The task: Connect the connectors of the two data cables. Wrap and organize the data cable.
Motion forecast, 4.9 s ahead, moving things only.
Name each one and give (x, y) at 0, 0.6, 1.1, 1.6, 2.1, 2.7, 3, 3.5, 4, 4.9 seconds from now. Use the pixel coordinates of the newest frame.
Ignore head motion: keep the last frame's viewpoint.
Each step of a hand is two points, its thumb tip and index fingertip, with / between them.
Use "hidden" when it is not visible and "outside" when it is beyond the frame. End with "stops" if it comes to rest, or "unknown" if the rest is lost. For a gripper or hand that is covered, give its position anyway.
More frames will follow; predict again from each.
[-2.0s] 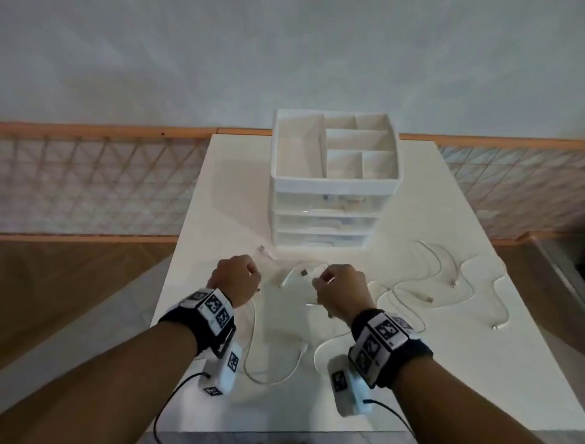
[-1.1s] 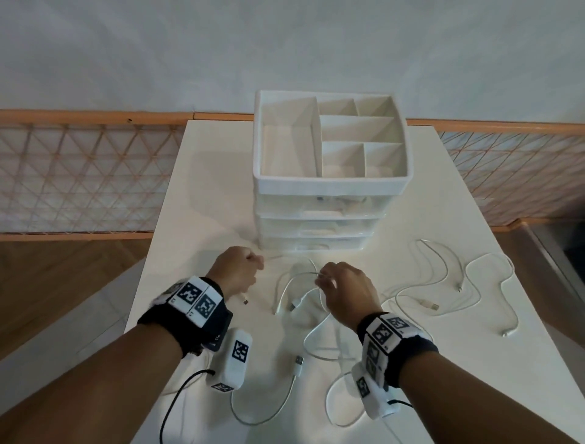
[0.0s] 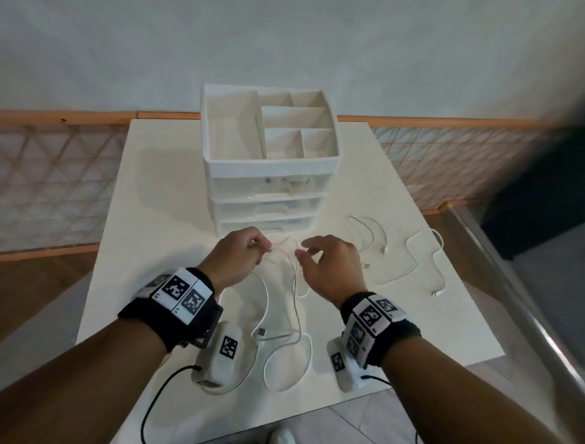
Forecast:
white data cables: (292, 288) (290, 305) (291, 312) (291, 300) (293, 274) (286, 297) (294, 290) (291, 293) (285, 293) (261, 275)
left hand: (264, 243)/(271, 251) (253, 304)/(259, 302) (264, 344)/(253, 336) (265, 271)/(262, 286) (251, 238)/(253, 252) (277, 259)/(279, 275) (276, 256)/(279, 273) (300, 278)/(292, 274) (280, 296)/(285, 261) (227, 295)/(244, 277)
right hand: (299, 251)/(300, 249) (323, 283)/(325, 280) (338, 296)/(340, 285) (327, 273)/(319, 264) (304, 264)/(301, 271) (287, 284)/(270, 286) (302, 277)/(297, 246) (289, 278)/(293, 271) (284, 275)/(274, 265) (284, 246)/(300, 254)

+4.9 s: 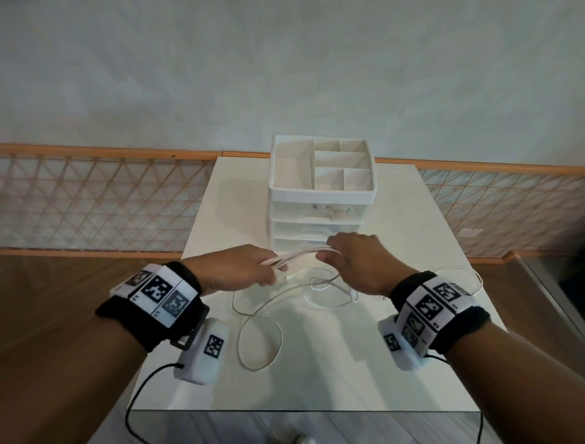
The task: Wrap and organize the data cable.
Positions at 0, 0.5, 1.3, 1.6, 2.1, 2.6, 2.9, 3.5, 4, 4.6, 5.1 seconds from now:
white data cables: (300, 270) (302, 225) (275, 230) (265, 240) (272, 223) (252, 188) (260, 228) (270, 202) (267, 227) (292, 230) (277, 233)
left hand: (274, 279)/(288, 271) (260, 196)/(262, 200) (190, 159)/(198, 157) (214, 145)/(221, 163) (285, 164)/(281, 194) (222, 135)/(226, 166) (261, 156)/(260, 180) (287, 193)/(278, 222) (279, 173)/(274, 195) (320, 252)/(298, 252) (301, 191)/(300, 214)
right hand: (319, 251)/(332, 261) (352, 279)/(352, 275) (371, 254)/(392, 266) (382, 244)/(389, 218) (265, 196)/(271, 187) (284, 201)/(276, 214) (268, 244)/(271, 261) (305, 189)/(304, 196) (274, 231)/(256, 223) (299, 234)/(305, 242) (300, 219)/(286, 216)

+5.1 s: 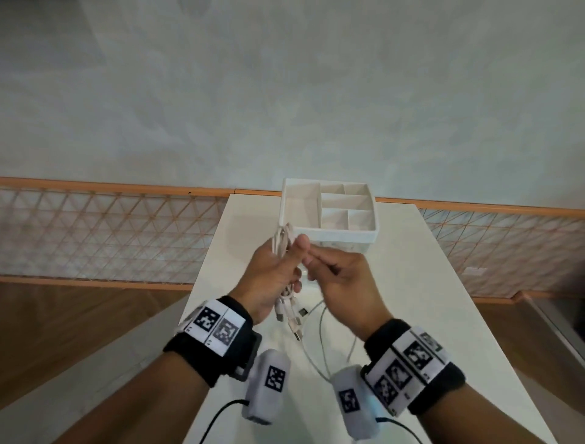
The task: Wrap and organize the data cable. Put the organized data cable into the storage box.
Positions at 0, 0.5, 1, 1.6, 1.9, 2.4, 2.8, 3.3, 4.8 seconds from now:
white data cables: (288, 270) (257, 276) (286, 256) (297, 283) (305, 283) (330, 277) (324, 281) (344, 284) (305, 281)
translucent plastic drawer: (322, 265) (322, 265) (322, 265) (322, 265) (322, 265) (322, 265) (322, 265) (322, 265) (308, 239)
left hand: (310, 234)/(308, 253) (269, 212)/(260, 234) (313, 251)/(308, 256) (321, 251)/(314, 259) (319, 249)/(313, 257) (338, 245)/(347, 251) (345, 265)/(343, 273) (326, 282)/(323, 275) (318, 276)/(321, 299)
right hand: (309, 257)/(296, 255) (299, 295)/(298, 295) (333, 246)/(329, 249) (308, 288)/(296, 286) (316, 284)/(308, 270) (327, 301)/(319, 286) (326, 286)/(320, 299) (343, 288)/(353, 299) (309, 287)/(311, 262)

